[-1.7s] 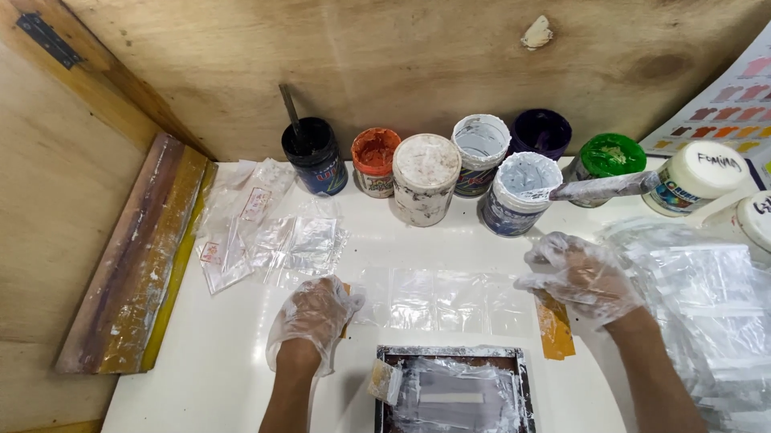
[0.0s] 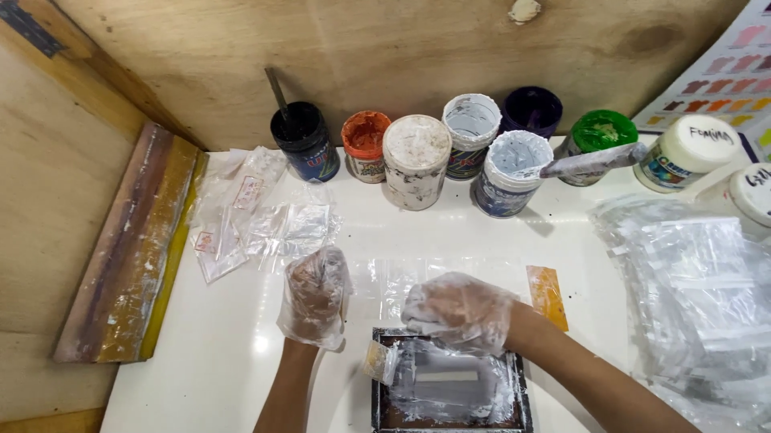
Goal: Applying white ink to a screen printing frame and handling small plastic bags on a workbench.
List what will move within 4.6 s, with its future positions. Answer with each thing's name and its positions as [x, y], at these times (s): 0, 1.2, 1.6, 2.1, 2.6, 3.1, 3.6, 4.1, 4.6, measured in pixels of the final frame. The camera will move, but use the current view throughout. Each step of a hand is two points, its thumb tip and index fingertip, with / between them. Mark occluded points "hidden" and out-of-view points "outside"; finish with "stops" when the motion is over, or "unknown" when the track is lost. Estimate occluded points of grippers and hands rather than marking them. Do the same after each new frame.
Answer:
small ink-stained screen printing frame: [448, 380] [418, 293] [417, 297] [422, 293] [419, 301] [348, 283] [318, 289] [290, 285] [293, 286]
small squeegee: [381, 362] [381, 362] [381, 362] [381, 362] [411, 229] [423, 187] [426, 189] [387, 241] [381, 248]
left hand: [359, 310]/[356, 264] [354, 255]/[336, 219] [359, 249]/[346, 219] [361, 250]/[352, 220] [373, 267]/[351, 225] [296, 244]/[290, 218] [272, 253]/[276, 231] [252, 248]/[246, 238] [245, 252]/[237, 233]
right hand: [466, 355]/[445, 340] [441, 279]/[442, 275] [440, 272]/[442, 273] [445, 225]/[452, 234] [409, 222]/[413, 220] [435, 175]/[440, 177] [441, 180]/[439, 182] [395, 226]/[389, 232] [379, 236]/[377, 243]

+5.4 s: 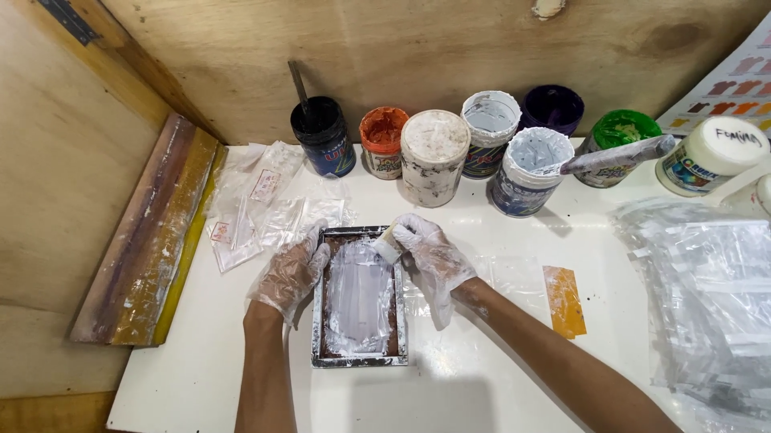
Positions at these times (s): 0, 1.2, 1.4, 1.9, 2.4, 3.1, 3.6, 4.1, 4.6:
small squeegee: [389, 244] [387, 250] [387, 249] [392, 232] [359, 239] [350, 262] [347, 306] [373, 245] [415, 234]
left hand: [337, 247]/[319, 229] [317, 245]/[300, 224] [317, 218]/[308, 201] [350, 228]/[333, 219] [347, 229]/[329, 219] [318, 233]/[319, 221] [331, 231]/[347, 229] [336, 232]/[332, 220] [339, 236]/[329, 220]
right hand: [384, 230]/[381, 236] [379, 237]/[374, 247] [384, 232]/[378, 239] [390, 223]/[392, 225] [364, 236]/[366, 238] [349, 275]/[360, 278] [353, 314]/[360, 316] [387, 250]/[375, 248] [417, 225]/[415, 222]

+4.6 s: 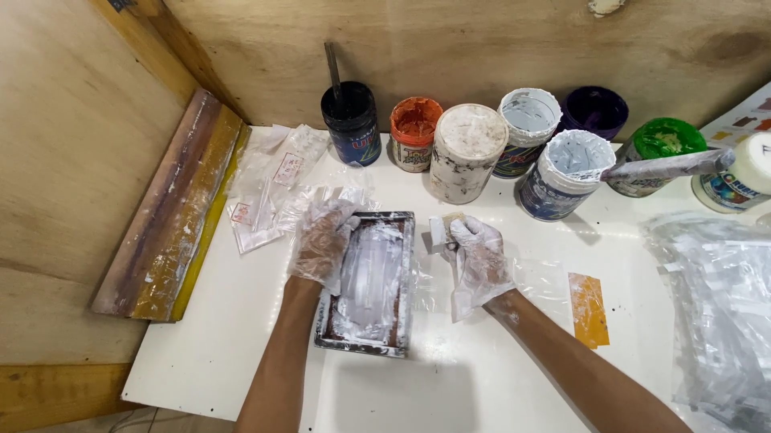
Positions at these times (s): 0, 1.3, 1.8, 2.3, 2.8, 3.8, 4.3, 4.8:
small ink-stained screen printing frame: [369, 283] [385, 277] [320, 255] [354, 264] [389, 273] [381, 277] stops
small squeegee: [443, 230] [461, 216] [437, 239] [447, 227] [444, 232] [380, 241] [375, 277] [408, 229]
left hand: [362, 226]/[352, 209] [370, 207]/[366, 193] [294, 195]/[287, 188] [325, 208]/[320, 199] [382, 214]/[361, 198] [364, 218]/[356, 206] [362, 213]/[361, 195] [367, 223]/[366, 201]
right hand: [447, 221]/[444, 218] [469, 210]/[470, 215] [441, 228]/[439, 228] [456, 218]/[452, 220] [445, 221]/[442, 224] [383, 239]/[389, 250] [380, 281]/[380, 290] [410, 233]/[403, 239]

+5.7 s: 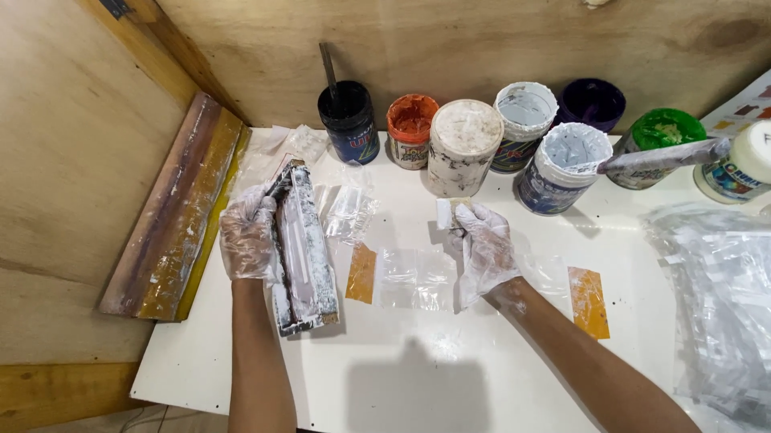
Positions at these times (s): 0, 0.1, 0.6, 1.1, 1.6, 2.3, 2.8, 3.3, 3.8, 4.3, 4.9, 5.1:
small ink-stained screen printing frame: [301, 249] [310, 253] [410, 281] [419, 281] stops
small squeegee: [451, 213] [456, 211] [477, 199] [453, 215] [447, 219] [424, 233] [411, 240] [409, 240] [412, 252] [413, 274] [424, 297] [433, 261]
left hand: [281, 194]/[279, 187] [288, 200]/[286, 191] [402, 219]/[402, 209] [394, 228]/[390, 221] [387, 212]/[379, 215] [416, 223]/[396, 211] [390, 225]/[380, 214] [404, 223]/[391, 213] [396, 229]/[385, 216] [401, 227]/[388, 213] [395, 227]/[386, 207] [397, 225]/[384, 206]
right hand: [454, 203]/[451, 206] [461, 201]/[459, 203] [483, 188]/[484, 188] [447, 203]/[445, 209] [442, 207]/[440, 215] [423, 232]/[432, 236] [407, 235]/[410, 243] [407, 244]/[411, 242] [408, 252]/[408, 256] [415, 277]/[410, 288] [444, 301]/[407, 305] [424, 251]/[424, 253]

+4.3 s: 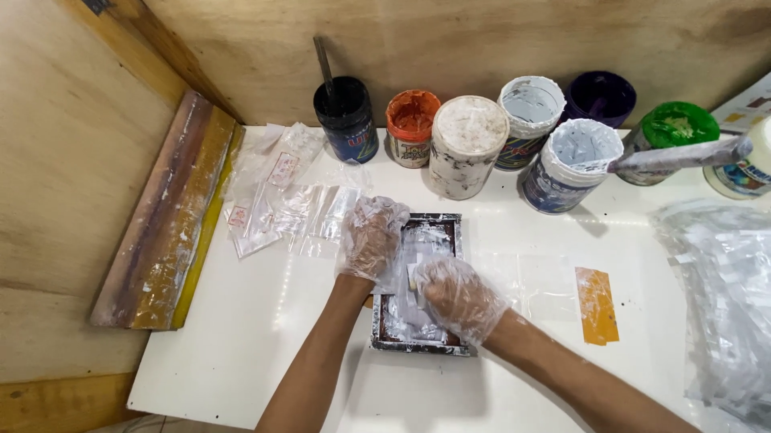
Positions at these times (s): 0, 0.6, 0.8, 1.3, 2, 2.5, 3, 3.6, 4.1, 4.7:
small ink-stained screen printing frame: [422, 283] [416, 284] [419, 285] [420, 285] [422, 279] [418, 279] [416, 277] [341, 247] [369, 259] [464, 274]
small squeegee: [414, 280] [427, 307] [436, 270] [418, 266] [417, 313] [490, 228] [501, 226] [504, 223] [528, 212] [528, 219]
left hand: [402, 229]/[388, 214] [395, 228]/[386, 207] [397, 226]/[384, 207] [391, 219]/[378, 209] [397, 221]/[389, 207] [402, 226]/[394, 207] [413, 214]/[393, 197] [322, 184]/[315, 187] [352, 191]/[347, 189] [445, 223]/[436, 206]
right hand: [417, 283]/[411, 294] [447, 310]/[408, 314] [427, 261]/[427, 261] [427, 283]/[430, 289] [436, 304]/[449, 315] [490, 222]/[492, 219] [513, 217]/[515, 213] [517, 214]/[521, 212] [544, 204]/[541, 206] [544, 210]/[546, 207]

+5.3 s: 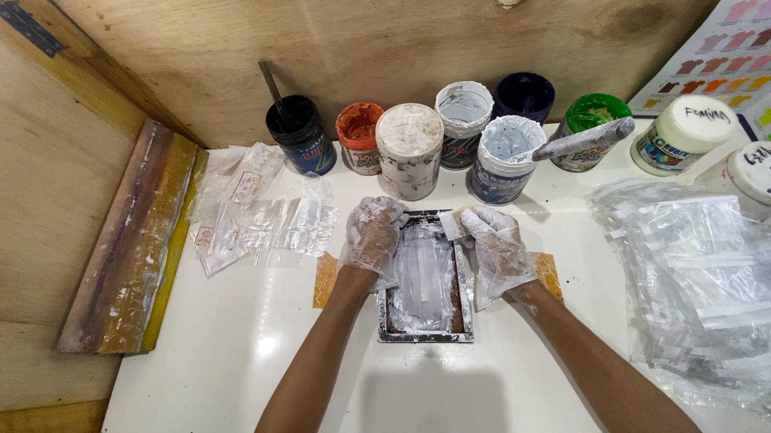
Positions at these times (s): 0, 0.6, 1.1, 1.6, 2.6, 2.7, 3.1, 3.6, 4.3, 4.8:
small ink-stained screen printing frame: [424, 275] [425, 275] [426, 277] [426, 278] [423, 277] [422, 278] [422, 278] [424, 275] [334, 247] [422, 282]
small squeegee: [453, 224] [432, 234] [424, 243] [416, 248] [425, 308] [426, 316] [473, 221] [474, 221] [514, 203] [534, 207]
left hand: [400, 222]/[396, 213] [397, 228]/[396, 221] [398, 224]/[395, 217] [399, 221]/[392, 215] [393, 219]/[375, 215] [395, 232]/[386, 218] [403, 221]/[391, 211] [395, 227]/[391, 210] [314, 190]/[312, 189] [415, 211]/[409, 201]
right hand: [459, 209]/[459, 222] [434, 237]/[441, 247] [422, 239]/[432, 247] [416, 255]/[421, 260] [441, 317]/[427, 324] [441, 320]/[420, 317] [486, 212]/[482, 212] [483, 210]/[483, 208] [528, 198]/[521, 199] [541, 198]/[537, 198]

